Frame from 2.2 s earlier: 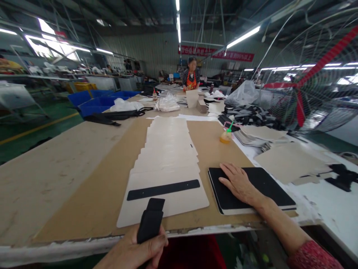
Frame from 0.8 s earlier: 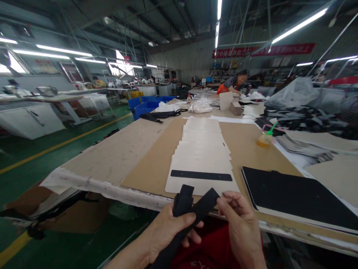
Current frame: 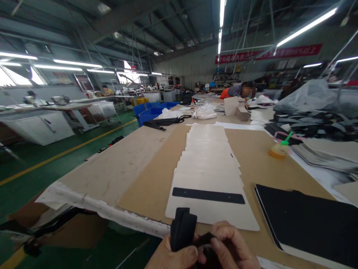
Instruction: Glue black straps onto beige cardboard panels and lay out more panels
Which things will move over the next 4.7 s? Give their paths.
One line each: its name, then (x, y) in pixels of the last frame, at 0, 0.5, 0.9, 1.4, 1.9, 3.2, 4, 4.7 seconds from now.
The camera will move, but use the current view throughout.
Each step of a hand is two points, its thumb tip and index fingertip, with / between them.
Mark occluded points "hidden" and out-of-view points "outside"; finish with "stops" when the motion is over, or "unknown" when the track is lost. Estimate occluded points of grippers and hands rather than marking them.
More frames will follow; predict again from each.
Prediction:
bundle of black straps: hidden hidden (141, 201) (147, 202) (149, 201) (145, 200) (146, 200) (152, 196)
black strap: hidden hidden hidden (160, 148) (168, 153) (191, 156) (198, 159) (193, 159)

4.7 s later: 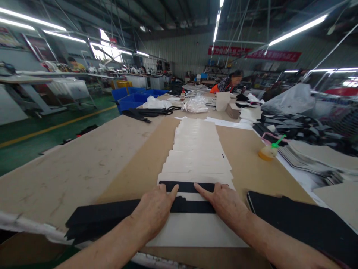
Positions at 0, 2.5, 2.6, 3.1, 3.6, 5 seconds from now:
bundle of black straps: (126, 214) (91, 227) (92, 225) (93, 248) (133, 259) outside
black strap: (190, 188) (293, 210) (287, 208) (289, 212) stops
beige panel with black backing: (194, 213) (309, 236) (308, 237) (291, 238) stops
beige panel with black backing: hidden (195, 205) (195, 205) (196, 222) (192, 246) (192, 246)
left hand: (158, 202)/(176, 185) (147, 209)/(157, 195) (153, 204)/(159, 191) (142, 237)/(157, 216) outside/(167, 257) outside
right hand: (221, 195)/(197, 184) (335, 221)/(326, 210) (288, 206)/(280, 191) (236, 249)/(231, 227) (193, 267)/(185, 260) (225, 198)/(223, 192)

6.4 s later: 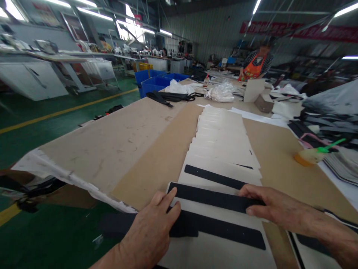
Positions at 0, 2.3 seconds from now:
bundle of black straps: (137, 226) (174, 219)
black strap: (215, 199) (208, 198)
left hand: (163, 226)/(179, 205) (159, 218)/(182, 195)
right hand: (248, 210)/(241, 205) (258, 213)/(248, 206)

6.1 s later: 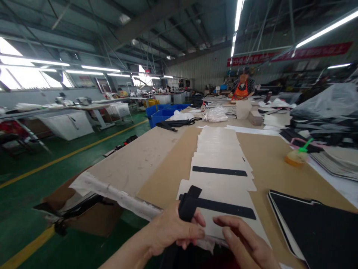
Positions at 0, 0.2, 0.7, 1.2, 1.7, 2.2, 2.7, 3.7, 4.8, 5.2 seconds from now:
bundle of black straps: (185, 213) (194, 218) (185, 218) (191, 208) (195, 206) (194, 208) (200, 210) (198, 211) (147, 217) (161, 209)
black strap: hidden hidden hidden hidden hidden hidden hidden (205, 207) (245, 186) (217, 192)
left hand: (204, 235)/(202, 226) (216, 249)/(210, 237) (205, 223)/(201, 231) (208, 204)/(206, 216) (212, 203)/(210, 216) (210, 204)/(209, 223) (211, 209)/(214, 235) (205, 208)/(213, 231) (173, 219)/(182, 215) (182, 202)/(188, 198)
right hand: (222, 224)/(214, 210) (209, 218)/(202, 201) (202, 219)/(199, 215) (209, 211)/(206, 205) (213, 211)/(209, 206) (211, 212)/(211, 222) (210, 205)/(209, 205) (215, 212)/(209, 200) (229, 174)/(232, 175) (193, 180)/(192, 184)

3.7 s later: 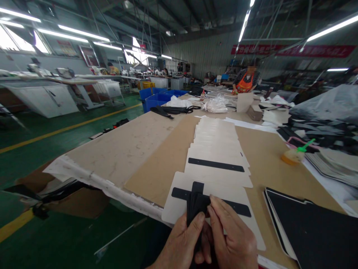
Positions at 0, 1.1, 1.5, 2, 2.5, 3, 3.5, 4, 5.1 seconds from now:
bundle of black straps: (194, 211) (134, 216) (151, 204) (152, 205) (153, 203) (146, 199) (149, 199) (153, 199) (173, 205)
black strap: (202, 208) (210, 162) (189, 164) (192, 170) (192, 162) (209, 167) (211, 168) (209, 164) (217, 177)
left hand: (204, 211)/(210, 234) (165, 218)/(175, 213) (175, 197)/(182, 193) (175, 202)/(182, 193) (173, 203)/(182, 193) (168, 201)/(182, 192) (166, 202)/(182, 192) (172, 194)/(189, 180) (163, 204)/(177, 188)
right hand: (214, 214)/(208, 200) (235, 173)/(234, 174) (189, 175)/(187, 178) (188, 177)/(186, 181) (214, 184)/(207, 176) (241, 190)/(241, 189) (241, 188)/(241, 188) (242, 195)/(219, 179) (238, 215)/(241, 197)

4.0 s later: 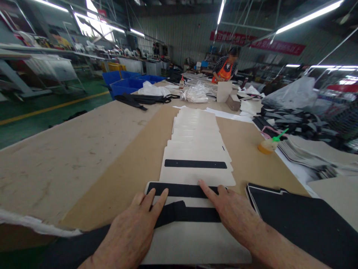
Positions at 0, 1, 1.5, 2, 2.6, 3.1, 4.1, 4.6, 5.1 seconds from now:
bundle of black straps: (109, 235) (143, 233) (132, 227) (121, 220) (109, 213) (131, 244) (150, 244) (81, 259) (92, 240)
black strap: (185, 191) (186, 189) (207, 187) (287, 199) (269, 196) stops
black strap: hidden hidden hidden hidden hidden hidden (185, 233) (207, 205) (189, 203)
beige panel with black backing: (189, 224) (186, 220) (212, 219) (295, 227) (270, 206) stops
beige panel with black backing: (196, 169) (196, 169) (196, 169) (196, 169) (197, 178) (186, 224) stops
left hand: (141, 218)/(165, 191) (128, 236)/(150, 206) unknown
right hand: (226, 201)/(201, 183) (224, 227)/(226, 202) (275, 216)/(267, 185) (331, 212)/(326, 199) (222, 197)/(223, 191) (205, 256)/(196, 252) (197, 236)/(192, 236) (184, 185)/(185, 179) (158, 189)/(155, 189)

